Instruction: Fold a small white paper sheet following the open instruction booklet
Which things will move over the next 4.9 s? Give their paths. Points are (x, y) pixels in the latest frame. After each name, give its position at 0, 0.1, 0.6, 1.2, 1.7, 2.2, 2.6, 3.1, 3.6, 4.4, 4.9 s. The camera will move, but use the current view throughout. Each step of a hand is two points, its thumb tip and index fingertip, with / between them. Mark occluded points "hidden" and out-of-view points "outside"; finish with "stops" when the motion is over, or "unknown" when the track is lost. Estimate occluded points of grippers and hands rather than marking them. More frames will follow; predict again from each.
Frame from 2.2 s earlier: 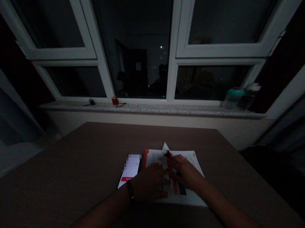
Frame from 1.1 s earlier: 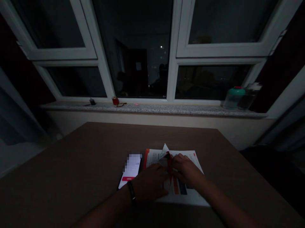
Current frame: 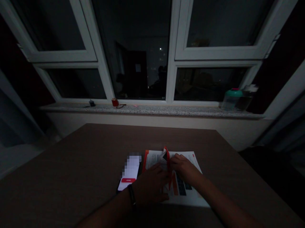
left hand: (170, 202)/(173, 182) (170, 202)/(173, 183) (159, 168)/(157, 164) (159, 165)/(156, 166) (158, 163)/(157, 165) (165, 178)/(167, 166) (168, 191)/(170, 165) (173, 199)/(172, 166) (169, 186)/(171, 165) (172, 202)/(173, 172) (171, 205)/(173, 171)
right hand: (172, 169)/(170, 172) (172, 171)/(169, 172) (170, 172)/(164, 171) (170, 174)/(161, 170) (169, 176)/(161, 172) (174, 171)/(168, 171) (174, 170)/(167, 168) (175, 166)/(168, 165) (174, 167)/(165, 164) (174, 172)/(166, 163) (174, 170)/(165, 167)

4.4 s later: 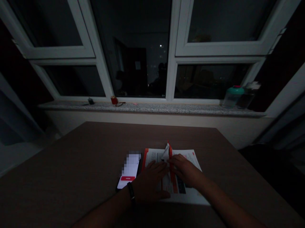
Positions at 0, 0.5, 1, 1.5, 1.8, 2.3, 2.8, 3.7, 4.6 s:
left hand: (172, 200)/(173, 170) (171, 203)/(173, 169) (170, 205)/(173, 172) (168, 208)/(174, 184) (168, 206)/(171, 189) (164, 182)/(169, 171) (162, 183)/(168, 172) (166, 187)/(169, 171) (166, 192)/(166, 168)
right hand: (173, 170)/(165, 161) (173, 168)/(165, 165) (173, 168)/(165, 165) (173, 170)/(167, 167) (173, 171)/(166, 167) (172, 175)/(164, 166) (172, 176)/(165, 167) (174, 170)/(164, 167) (174, 170)/(164, 166)

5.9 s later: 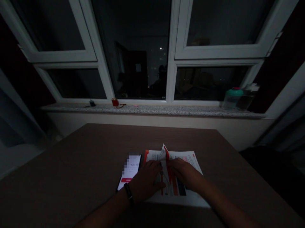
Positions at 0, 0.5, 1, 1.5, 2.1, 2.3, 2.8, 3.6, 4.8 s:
left hand: (163, 186)/(165, 170) (160, 173)/(159, 174) (161, 172)/(165, 172) (161, 177)/(169, 171) (166, 183)/(172, 171) (165, 181)/(172, 172) (165, 182)/(170, 172) (166, 170)/(167, 166) (161, 169)/(163, 163)
right hand: (174, 169)/(165, 164) (175, 171)/(170, 169) (175, 168)/(173, 168) (174, 169)/(173, 170) (173, 168)/(172, 168) (174, 166)/(170, 165) (174, 164)/(168, 159) (171, 165)/(167, 161) (169, 171)/(166, 164)

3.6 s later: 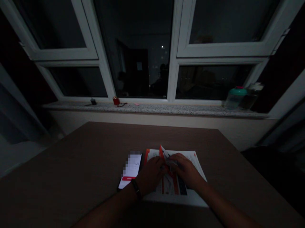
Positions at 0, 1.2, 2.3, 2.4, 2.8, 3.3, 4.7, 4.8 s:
left hand: (167, 169)/(168, 165) (162, 168)/(164, 162) (167, 173)/(167, 167) (167, 175)/(167, 167) (165, 178)/(167, 167) (165, 172)/(167, 165) (166, 185)/(168, 166) (166, 187)/(168, 166)
right hand: (172, 164)/(168, 160) (170, 170)/(167, 163) (175, 166)/(167, 161) (173, 168)/(166, 160) (170, 172)/(166, 161) (171, 171)/(166, 159) (173, 174)/(166, 164) (172, 174)/(165, 164)

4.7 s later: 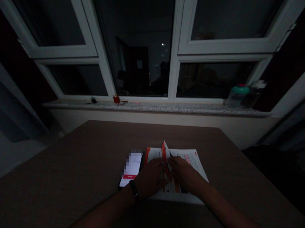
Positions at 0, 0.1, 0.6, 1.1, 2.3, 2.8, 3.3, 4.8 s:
left hand: (167, 183)/(169, 165) (166, 185)/(169, 165) (164, 163)/(165, 166) (162, 163)/(165, 164) (165, 175)/(169, 164) stops
right hand: (173, 172)/(166, 162) (173, 172)/(166, 162) (172, 164)/(166, 165) (171, 162)/(168, 166) (173, 170)/(165, 161) (173, 172)/(165, 161) (173, 171)/(165, 161) (172, 169)/(164, 160)

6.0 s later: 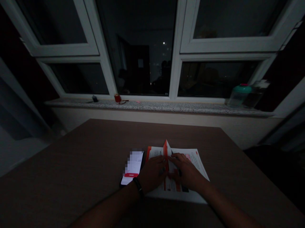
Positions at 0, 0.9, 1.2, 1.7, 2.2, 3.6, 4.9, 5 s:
left hand: (167, 173)/(171, 163) (167, 172)/(171, 163) (167, 173)/(171, 162) (165, 167)/(170, 161) (163, 159)/(165, 159) (171, 180)/(169, 161) (164, 171)/(168, 159) (165, 171)/(168, 158)
right hand: (172, 175)/(167, 158) (173, 170)/(165, 158) stops

